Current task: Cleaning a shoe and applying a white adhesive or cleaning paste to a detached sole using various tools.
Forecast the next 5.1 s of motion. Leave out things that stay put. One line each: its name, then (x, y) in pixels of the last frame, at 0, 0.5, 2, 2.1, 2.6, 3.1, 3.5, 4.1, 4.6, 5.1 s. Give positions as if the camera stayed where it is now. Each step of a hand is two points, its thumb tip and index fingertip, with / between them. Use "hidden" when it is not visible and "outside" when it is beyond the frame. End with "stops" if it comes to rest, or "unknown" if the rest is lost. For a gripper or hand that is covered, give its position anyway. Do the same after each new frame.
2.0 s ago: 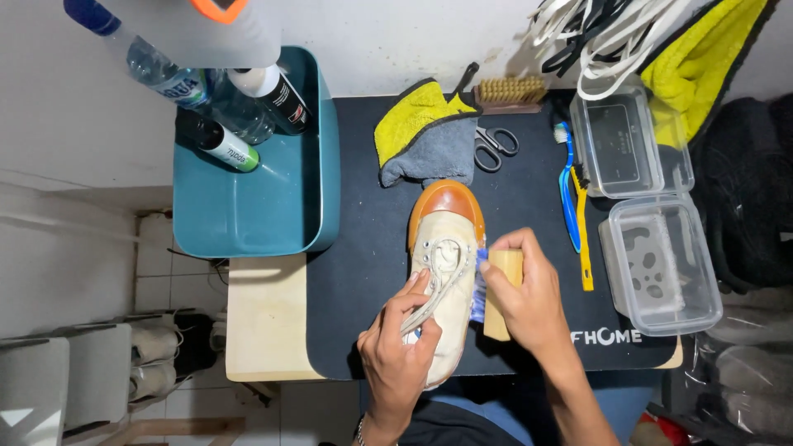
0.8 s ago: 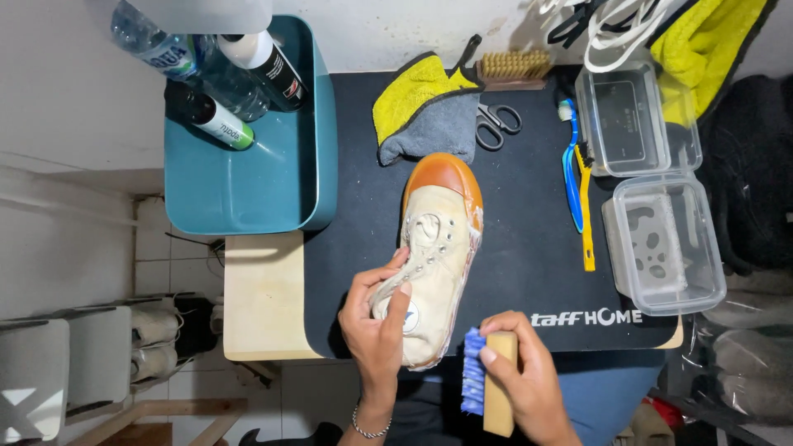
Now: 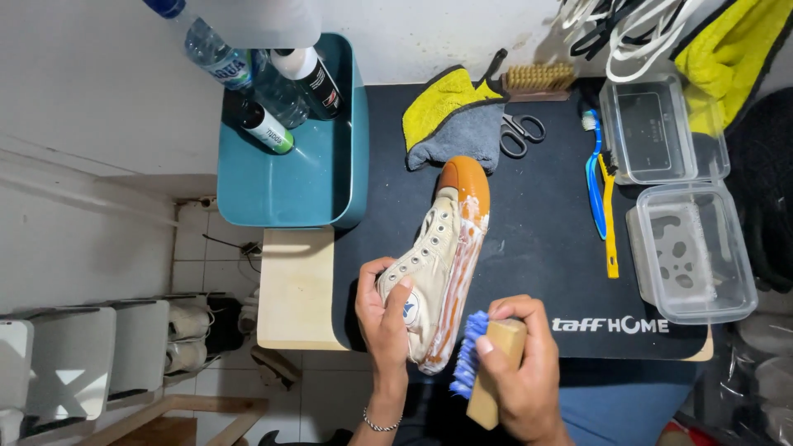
cream canvas sneaker with orange sole: (444, 263) (454, 258) (462, 259) (462, 260) (463, 263) (463, 259) (465, 262) (430, 254) (431, 254) (424, 251)
wooden brush with blue bristles: (486, 367) (467, 367) (497, 320) (495, 323) (488, 354) (496, 315) (555, 207) (587, 179) (563, 213) (562, 208)
left hand: (404, 278)/(397, 268) (418, 283)/(412, 277) (426, 286)/(419, 275) (427, 288)/(420, 275) (428, 289)/(421, 279) (430, 288)/(423, 278) (428, 286)/(421, 276) (396, 285)/(385, 278) stops
right hand: (485, 337)/(496, 319) (457, 343)/(477, 325) (498, 288)/(511, 277) (493, 292)/(508, 280) (482, 324)/(497, 309) (484, 287)/(503, 270) (558, 177)/(571, 168) (584, 179)/(643, 174) (543, 220)/(607, 174) (460, 150)/(497, 135)

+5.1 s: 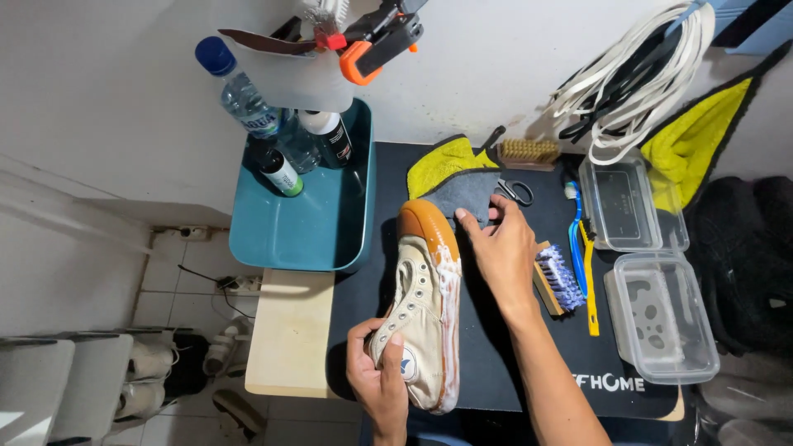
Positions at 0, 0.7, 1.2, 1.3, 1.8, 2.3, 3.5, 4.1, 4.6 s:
cream canvas sneaker with orange sole: (424, 304) (441, 309) (438, 310) (437, 311) (448, 312) (445, 312) (445, 313) (451, 314) (452, 311)
grey and yellow microfiber cloth: (455, 180) (475, 242) (507, 313) (520, 303) (528, 307) (484, 318) (513, 315) (496, 273) (505, 299)
left hand: (393, 335)/(385, 325) (416, 339)/(410, 327) (406, 337)/(398, 328) (409, 342)/(401, 331) (416, 362)/(410, 351) (414, 340)/(409, 331) (412, 339)/(402, 329) (424, 338)/(418, 329) (422, 337)/(414, 331)
right hand: (462, 212)/(493, 200) (474, 259)/(462, 219) (526, 323)/(509, 306) (552, 319)/(546, 292) (573, 324)/(562, 283) (471, 340)/(481, 303) (502, 303)/(503, 295) (480, 277)/(489, 257) (486, 301)/(499, 282)

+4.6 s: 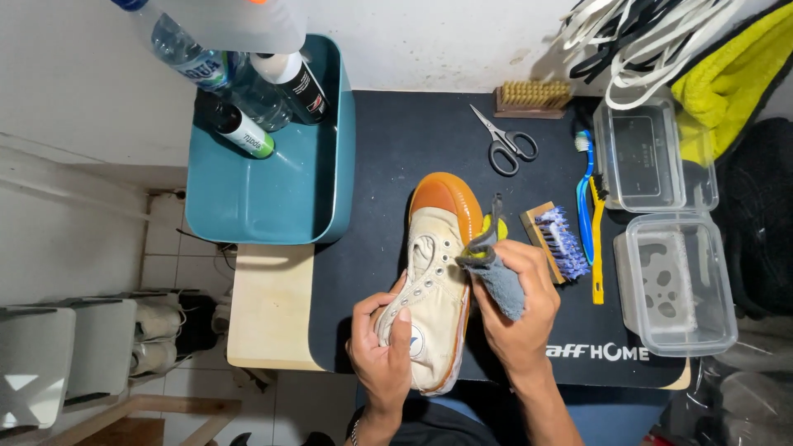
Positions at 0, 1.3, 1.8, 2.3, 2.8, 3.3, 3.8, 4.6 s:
cream canvas sneaker with orange sole: (437, 281) (421, 283) (426, 282) (441, 312) (450, 328) (433, 294) (441, 287) (426, 287)
grey and yellow microfiber cloth: (494, 270) (447, 400) (505, 348) (483, 428) (504, 419) (476, 366) (525, 367) (528, 381)
left hand: (403, 310)/(397, 302) (382, 314)/(376, 301) (386, 312)/(378, 299) (389, 334)/(387, 323) (396, 344)/(395, 331) (413, 311)/(408, 297) (420, 308)/(414, 302) (392, 307)/(388, 291)
right hand: (474, 271)/(490, 250) (433, 418)/(428, 392) (499, 353)/(507, 326) (509, 445)/(499, 430) (517, 431)/(514, 416) (461, 394)/(469, 349) (550, 389)/(550, 332) (528, 408)/(524, 403)

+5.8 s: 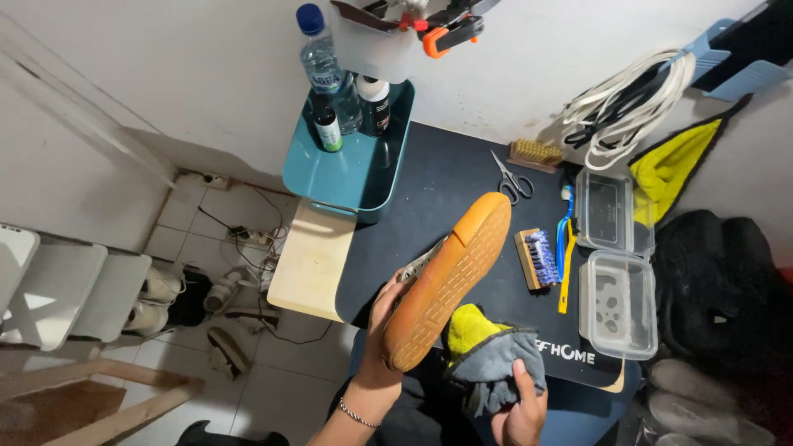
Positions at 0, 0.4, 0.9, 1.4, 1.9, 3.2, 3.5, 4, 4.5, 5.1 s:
cream canvas sneaker with orange sole: (446, 280) (460, 294) (441, 281) (457, 260) (448, 262) (457, 252) (471, 256) (480, 259) (491, 253) (417, 276)
grey and yellow microfiber cloth: (493, 357) (531, 333) (560, 251) (433, 275) (510, 320) (522, 274) (522, 290) (547, 300) (562, 312) (510, 181)
left hand: (407, 280)/(429, 273) (427, 289)/(420, 274) (413, 279)/(426, 272) (419, 304)/(428, 293) (421, 257)/(434, 257) (420, 262)/(446, 250) (420, 269)/(451, 258) (421, 274)/(451, 258) (426, 271)/(457, 254) (414, 292)/(399, 264)
right hand: (520, 362)/(525, 342) (553, 344)/(577, 320) (577, 267)/(587, 256) (453, 290)/(421, 278) (541, 293)/(535, 285) (499, 259)/(515, 230) (495, 282)/(524, 247) (522, 295)/(555, 252) (536, 319)/(573, 265) (525, 161)/(529, 145)

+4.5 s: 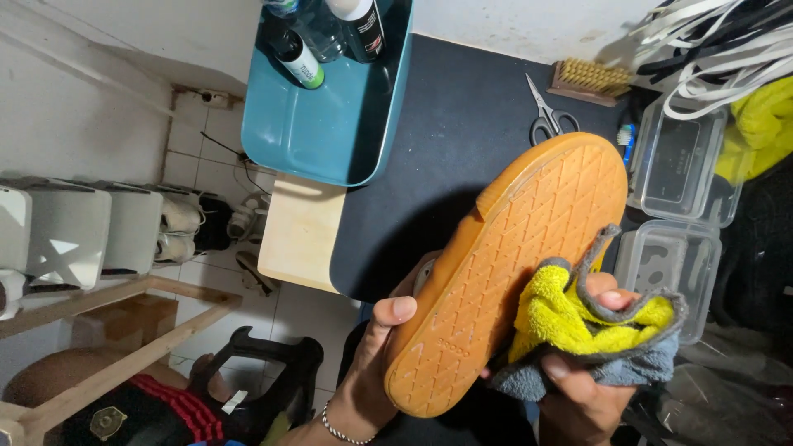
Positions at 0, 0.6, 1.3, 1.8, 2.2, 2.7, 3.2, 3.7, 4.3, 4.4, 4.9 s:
cream canvas sneaker with orange sole: (502, 270) (413, 274) (486, 252) (458, 272) (469, 262) (465, 257) (457, 264) (460, 273) (457, 263) stops
wooden brush with blue bristles: (581, 229) (581, 229) (581, 229) (581, 229) (581, 229) (581, 229) (581, 229) (581, 229) (577, 227) (570, 223) (595, 170)
grey and yellow microfiber cloth: (589, 332) (549, 131) (478, 97) stops
left hand: (412, 300)/(460, 260) (405, 304)/(394, 251) (452, 282)/(454, 235) (435, 225)/(443, 203) (432, 245)/(425, 210) (426, 267)/(397, 229) (423, 276)/(385, 229) (460, 327)/(433, 236) (475, 302)/(462, 235) stops
right hand: (549, 363)/(613, 300) (569, 127)/(580, 95) (519, 240)/(507, 203) (520, 266)/(491, 219) (523, 282)/(514, 252) (541, 297)/(542, 259) (500, 325)/(534, 261) (503, 322)/(533, 255) (578, 277)/(564, 276) (569, 272)/(553, 261) (574, 224)/(571, 197)

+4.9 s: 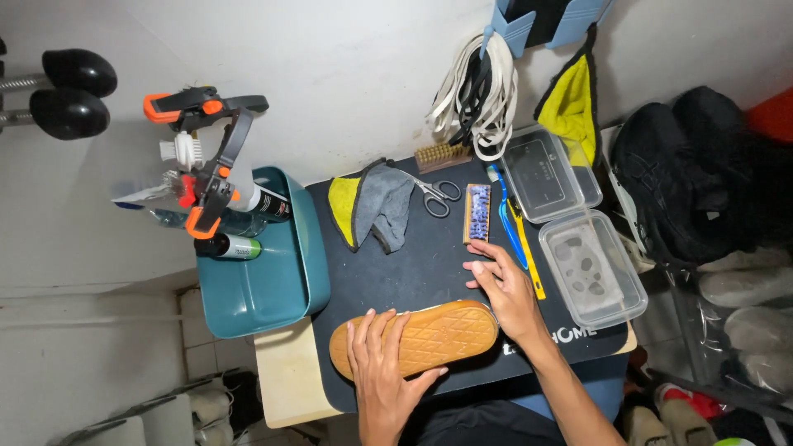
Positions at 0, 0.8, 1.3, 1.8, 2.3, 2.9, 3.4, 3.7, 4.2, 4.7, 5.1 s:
wooden brush with blue bristles: (477, 214) (481, 191) stops
slim yellow-handled brush: (525, 249) (525, 249) (517, 295) (515, 298) (609, 294) (592, 295) (613, 308) (610, 311) (622, 310) stops
left hand: (447, 362)/(405, 315) (437, 353)/(400, 311) (455, 354)/(411, 304) (470, 346)/(441, 294) (469, 340)/(435, 291) (476, 347)/(435, 292) (481, 339)/(439, 290) stops
right hand: (475, 264)/(470, 243) (506, 316)/(514, 283) (515, 346)/(523, 319) (517, 344)/(520, 323) (635, 325)/(629, 310) (623, 325)/(606, 292) (630, 327)/(621, 302) stops

